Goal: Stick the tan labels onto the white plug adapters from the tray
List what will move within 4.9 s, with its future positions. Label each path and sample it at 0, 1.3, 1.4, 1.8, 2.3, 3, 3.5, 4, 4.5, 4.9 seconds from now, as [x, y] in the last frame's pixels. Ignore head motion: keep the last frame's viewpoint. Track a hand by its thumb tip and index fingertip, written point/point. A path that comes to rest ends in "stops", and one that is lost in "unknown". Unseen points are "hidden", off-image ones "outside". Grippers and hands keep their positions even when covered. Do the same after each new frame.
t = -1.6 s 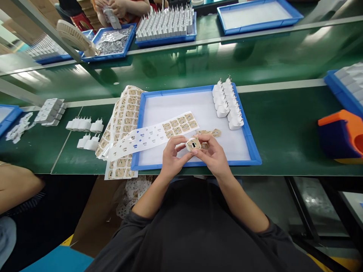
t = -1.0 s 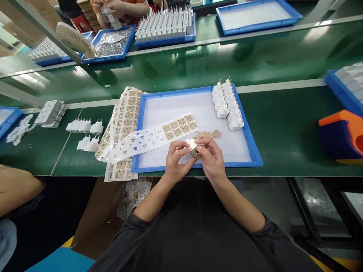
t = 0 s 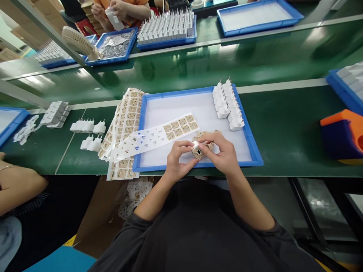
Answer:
white plug adapter: [196, 148] [93, 129] [95, 132] [94, 138] [94, 146] stops
white strip of tan labels: [154, 137] [154, 137] [154, 137] [154, 137] [158, 137] [175, 148] [176, 149] [176, 150] [155, 139] [155, 139]
tan label: [198, 152] [213, 136] [213, 136] [212, 135] [211, 137] hidden hidden hidden hidden hidden
tan label: hidden hidden hidden hidden hidden hidden hidden [184, 143] [201, 153] [206, 156]
left hand: [198, 158]/[193, 149] [106, 128]/[96, 126] [105, 127]/[93, 127] [118, 118]/[109, 120] [164, 133]/[161, 130] [181, 138]/[179, 139] [181, 140]/[179, 145] [181, 141]/[180, 144] [184, 123]/[190, 113] [239, 126]/[246, 129]
right hand: [200, 145]/[199, 144] [215, 136]/[216, 135] [215, 137]/[217, 136] [215, 137]/[215, 137] [214, 138]/[213, 138] [185, 138]/[180, 138] [184, 141]/[180, 142] [187, 142]/[184, 145] [204, 155]/[202, 156] [203, 161]/[203, 163]

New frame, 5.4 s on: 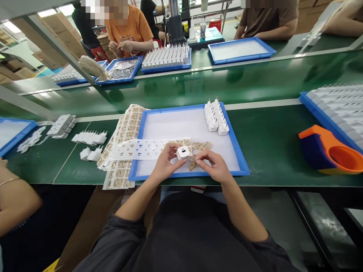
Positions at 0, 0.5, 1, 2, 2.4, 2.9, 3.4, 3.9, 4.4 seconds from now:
white plug adapter: [183, 153] [186, 157] [184, 158] [183, 158] [182, 156] [183, 157] [182, 159] [175, 154] [84, 151]
tan label: [192, 160] [189, 163] [186, 158] [184, 159] [183, 156] [184, 161] [184, 160] [196, 147] [201, 147]
left hand: [188, 158]/[180, 149] [186, 162]/[186, 149] [188, 164]/[184, 153] [188, 163]/[183, 153] [184, 162]/[179, 154] [186, 163]/[182, 159] [187, 164]/[180, 157] [179, 159]/[171, 146] [90, 154]/[79, 155]
right hand: [196, 161]/[195, 162] [192, 159]/[193, 159] [191, 154]/[192, 154] [186, 154]/[188, 153] [180, 160]/[182, 150] [186, 155]/[184, 154] [186, 155]/[185, 152] [200, 149]/[199, 148] [204, 144]/[204, 141]

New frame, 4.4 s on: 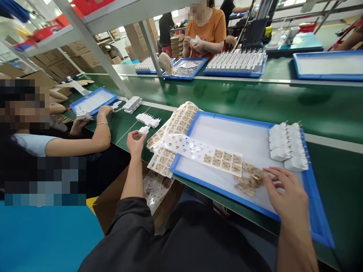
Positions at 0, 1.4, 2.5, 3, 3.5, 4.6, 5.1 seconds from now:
white plug adapter: [280, 155] [280, 155] [280, 155] [274, 159] [244, 179] [246, 181] [245, 182]
white strip of tan labels: [199, 153] [209, 163] [205, 158] stops
tan label: hidden hidden [247, 183] [251, 185] [257, 188] [246, 182] [243, 182]
left hand: [146, 134]/[139, 133] [215, 166]/[214, 158] [251, 157]/[266, 150] [268, 162]/[270, 156] [247, 191]/[235, 173] [242, 189]/[243, 174] [242, 190]/[243, 175]
right hand: [266, 174]/[264, 169] [219, 169]/[216, 167] [255, 185]/[254, 186] [256, 184]/[254, 186] [266, 187]/[262, 186] [259, 180]/[259, 182] [252, 180]/[256, 180]

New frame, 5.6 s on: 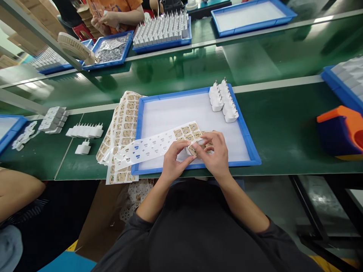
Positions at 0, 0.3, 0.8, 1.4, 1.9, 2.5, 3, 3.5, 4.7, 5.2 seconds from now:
white plug adapter: [191, 150] [192, 150] [193, 150] [191, 149] [128, 143] [72, 154] stops
tan label: [192, 150] [193, 150] [195, 153] [193, 157] [203, 135] hidden hidden hidden hidden hidden
left hand: [194, 157]/[190, 145] [194, 159]/[189, 148] [196, 158]/[192, 152] [193, 157]/[185, 147] [130, 148]/[118, 137] [78, 156]/[64, 158] [146, 132]/[146, 127] [175, 139]/[172, 135] [174, 134]/[173, 130] [217, 108]/[226, 99]
right hand: [194, 146]/[198, 141] [194, 150]/[195, 145] [197, 148]/[196, 146] [198, 158]/[197, 158] [208, 137]/[206, 134] [206, 139]/[204, 137] [197, 141]/[194, 140] [193, 143]/[189, 141] [217, 141]/[215, 143] [216, 147]/[212, 147]

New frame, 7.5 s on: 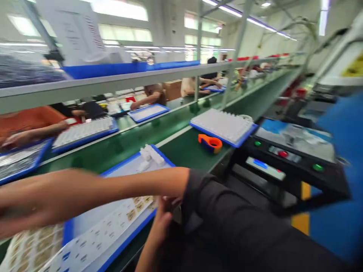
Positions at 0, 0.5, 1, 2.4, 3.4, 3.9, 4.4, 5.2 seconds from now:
white plug adapter: [145, 165] [145, 165] [145, 165] [131, 184] [133, 192] [132, 192] [133, 192] [130, 191]
tan label: hidden hidden hidden [149, 177] [134, 191] [135, 191] [134, 192] [132, 192]

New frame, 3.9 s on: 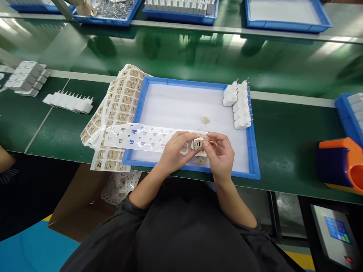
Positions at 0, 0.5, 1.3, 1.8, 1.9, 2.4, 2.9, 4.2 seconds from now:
white plug adapter: [197, 144] [197, 144] [197, 143] [196, 146] [196, 146] [195, 144] [181, 137] [62, 126]
tan label: [199, 144] [198, 144] [197, 145] [196, 148] [196, 149] [196, 145] [213, 140] hidden
left hand: [198, 148]/[202, 136] [197, 146]/[202, 136] [196, 146]/[197, 141] [196, 148]/[198, 143] [197, 148]/[198, 143] [198, 148]/[195, 140] [191, 142]/[186, 126] [175, 144]/[178, 128]
right hand: [204, 141]/[207, 136] [202, 142]/[204, 134] [197, 142]/[198, 136] [201, 143]/[200, 140] [202, 143]/[200, 140] [203, 141]/[201, 136] [217, 144]/[216, 141] [184, 149]/[182, 143]

